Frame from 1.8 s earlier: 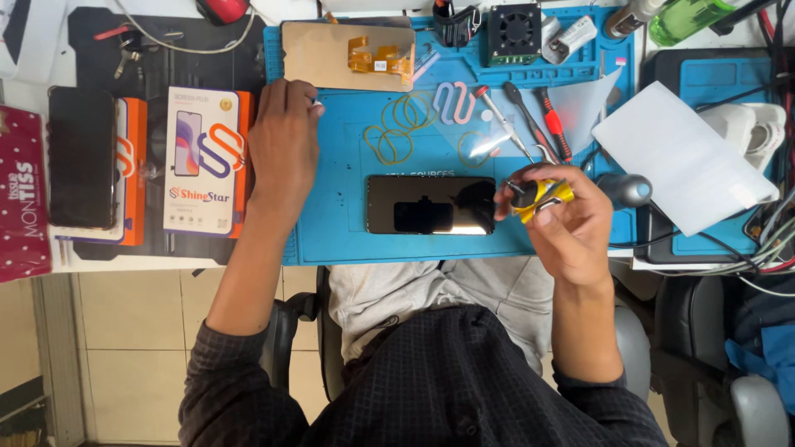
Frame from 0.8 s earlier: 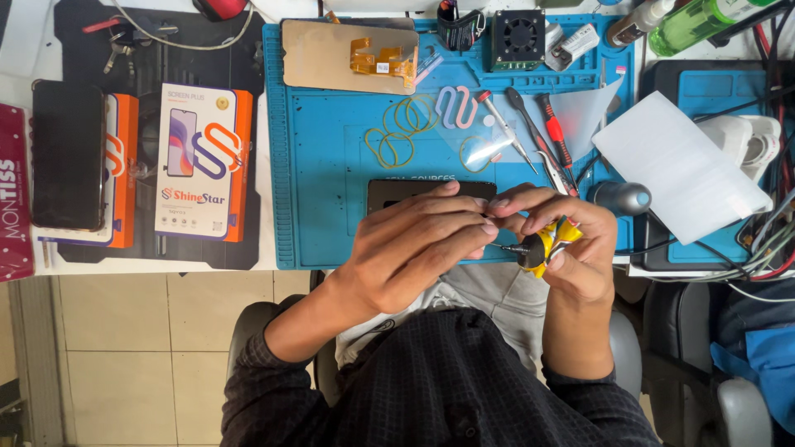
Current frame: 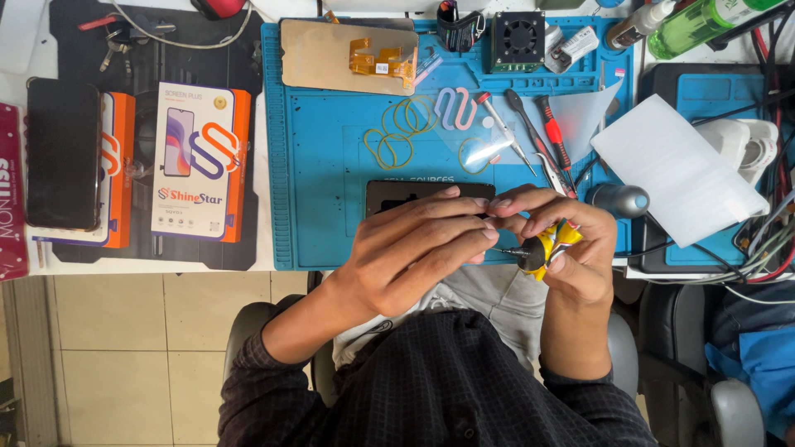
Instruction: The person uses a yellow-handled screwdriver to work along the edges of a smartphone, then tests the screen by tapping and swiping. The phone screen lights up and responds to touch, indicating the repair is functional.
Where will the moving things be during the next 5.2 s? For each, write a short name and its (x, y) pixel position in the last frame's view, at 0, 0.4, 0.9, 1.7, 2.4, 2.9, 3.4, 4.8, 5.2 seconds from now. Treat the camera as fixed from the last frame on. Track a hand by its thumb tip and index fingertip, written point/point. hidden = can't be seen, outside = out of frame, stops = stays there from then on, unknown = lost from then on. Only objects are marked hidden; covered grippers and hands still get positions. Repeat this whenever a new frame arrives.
yellow glue tube: (549, 246) (546, 242) (522, 239) (517, 212) (521, 219) (646, 39) (611, 50) (631, 76) (631, 76)
small white glue cap: hidden hidden hidden (490, 225) (498, 209) hidden hidden hidden hidden
left hand: (485, 253)/(488, 228) (474, 252)/(483, 228) (472, 252)/(494, 227) (469, 236)/(482, 214) (482, 220)/(481, 215) (444, 428)/(486, 386) (484, 416)/(487, 398) (406, 276)/(409, 198) (371, 259)/(365, 157)
right hand: (550, 259)/(530, 231) (548, 259)/(526, 228) (508, 256)/(504, 229) (522, 229)/(515, 203) (530, 220)/(533, 207) (631, 72)/(646, 42) (594, 89)/(633, 55) (506, 265)/(531, 163) (498, 263)/(525, 149)

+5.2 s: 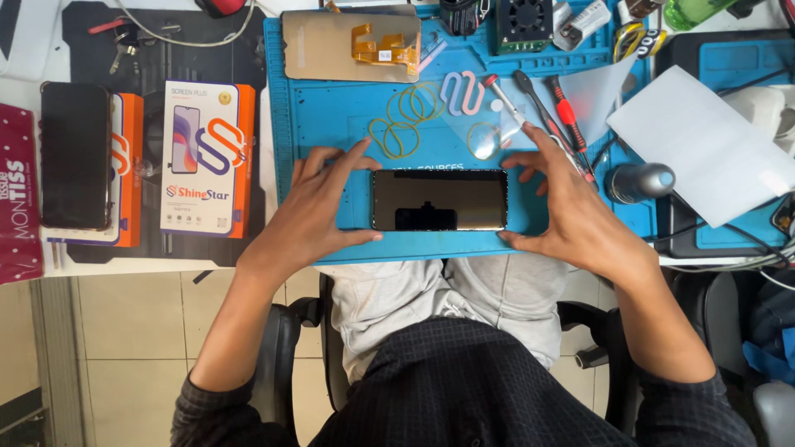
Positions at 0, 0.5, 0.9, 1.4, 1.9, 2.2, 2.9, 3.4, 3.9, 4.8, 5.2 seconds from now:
black smartphone: (440, 200) (459, 190) (432, 155) (446, 195) (443, 195) (440, 190) (445, 203) stops
left hand: (374, 244)/(364, 138) (385, 238)/(360, 94) (365, 159)/(451, 71) (396, 144)/(495, 121) (397, 139)/(499, 131) (394, 133)/(485, 119) (400, 151)/(467, 150) (400, 154)/(461, 155) (403, 153)/(465, 152) (404, 158)/(460, 158) (405, 155)/(466, 158)
right hand: (503, 244)/(526, 123) (505, 247)/(661, 142) (438, 274)/(596, 228) (527, 250)/(598, 148) (511, 207)/(548, 94) (532, 177)/(549, 120) (492, 213)/(534, 123) (493, 214)/(530, 119) (493, 209)/(507, 110) (500, 212)/(511, 115) (497, 213)/(505, 107)

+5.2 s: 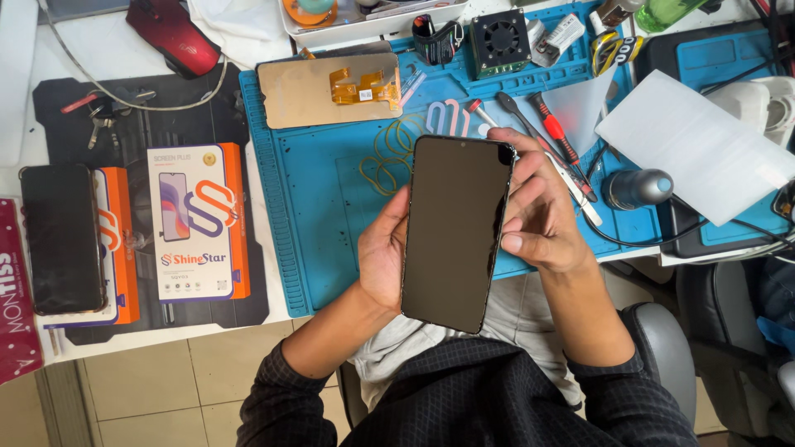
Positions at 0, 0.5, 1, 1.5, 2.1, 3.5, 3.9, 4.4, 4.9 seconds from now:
black smartphone: (456, 235) (456, 234) (456, 235) (456, 235) (458, 234) (470, 234) stops
left hand: (404, 190)/(466, 186) (404, 190)/(466, 185) (405, 191)/(458, 191) (404, 191)/(456, 184) (404, 191)/(453, 188) (419, 200)/(500, 180) (423, 197)/(495, 185) stops
right hand: (507, 239)/(497, 132) (507, 239)/(499, 135) (506, 240)/(499, 136) (508, 240)/(501, 140) (510, 237)/(502, 138) (521, 247)/(536, 157) (513, 251)/(523, 158) (517, 251)/(526, 162) (519, 251)/(530, 157)

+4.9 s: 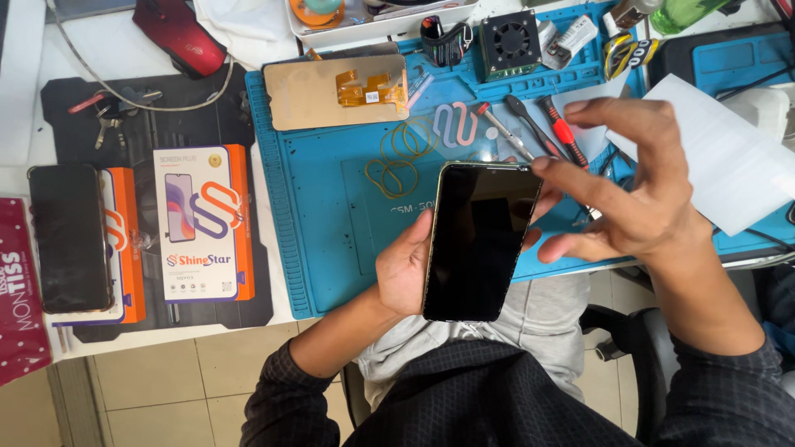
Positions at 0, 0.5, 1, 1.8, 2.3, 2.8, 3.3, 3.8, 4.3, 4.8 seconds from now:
left hand: (427, 205)/(505, 193) (426, 205)/(507, 192) (430, 206)/(511, 191) (431, 209)/(512, 188) (432, 207)/(516, 190) (425, 197)/(527, 186) (427, 195)/(517, 190) (429, 195)/(518, 191) (431, 194)/(519, 191) (429, 197)/(510, 197)
right hand: (524, 260)/(538, 163) (524, 262)/(539, 171) (534, 265)/(543, 168) (535, 271)/(546, 172) (538, 273)/(541, 174) (545, 274)/(548, 175) (551, 292)/(549, 196) (552, 284)/(551, 190) (561, 293)/(560, 192) (564, 318)/(546, 215)

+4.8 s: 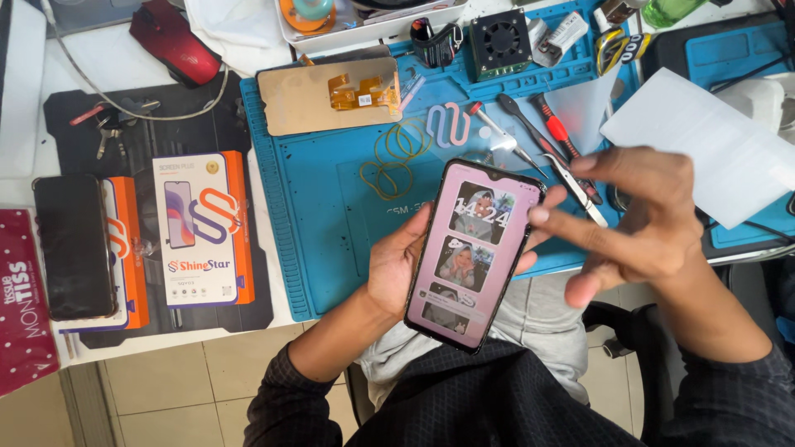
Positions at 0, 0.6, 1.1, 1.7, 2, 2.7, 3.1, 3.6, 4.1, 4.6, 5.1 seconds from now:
black smartphone: (472, 255) (472, 254) (472, 252) (471, 252) (469, 251) (465, 248) (465, 246) (469, 252) (479, 256) (469, 244) (461, 238)
left hand: (426, 198)/(508, 196) (428, 197)/(512, 196) (426, 201)/(496, 200) (423, 199)/(495, 197) (424, 193)/(501, 187) (421, 191)/(509, 185) (418, 187)/(512, 185) (416, 193)/(506, 190) (431, 199)/(513, 215) (418, 197)/(497, 197) (412, 189)/(490, 201)
right hand: (561, 316)/(542, 214) (572, 328)/(539, 220) (560, 366)/(522, 240) (534, 339)/(511, 259) (537, 329)/(519, 235) (537, 354)/(501, 257) (567, 350)/(551, 252) (598, 373)/(584, 270) (592, 372)/(580, 272) (541, 345)/(516, 242) (533, 383)/(494, 286)

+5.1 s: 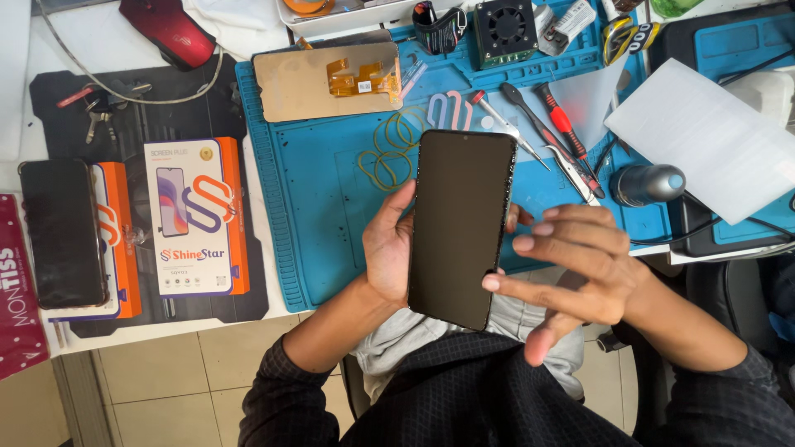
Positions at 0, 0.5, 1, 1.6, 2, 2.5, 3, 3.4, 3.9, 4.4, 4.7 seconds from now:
black smartphone: (460, 228) (466, 236) (474, 243) (466, 236) (466, 232) (458, 222) (446, 210) (449, 207) (448, 211) (444, 211) (442, 207)
left hand: (409, 177)/(490, 191) (415, 184)/(497, 194) (423, 187)/(509, 209) (417, 186)/(489, 194) (417, 180)/(491, 192) (408, 174)/(486, 184) (395, 166)/(478, 161) (396, 165)/(482, 162) (392, 166)/(482, 168) (391, 169)/(482, 156) (389, 169)/(482, 169)
right hand: (531, 376)/(493, 278) (538, 324)/(510, 223) (572, 298)/(546, 188) (542, 364)/(539, 265) (556, 393)/(530, 291) (551, 402)/(530, 297) (536, 370)/(528, 262) (531, 351)/(529, 244) (544, 397)/(533, 303) (543, 394)/(535, 304) (565, 402)/(575, 314)

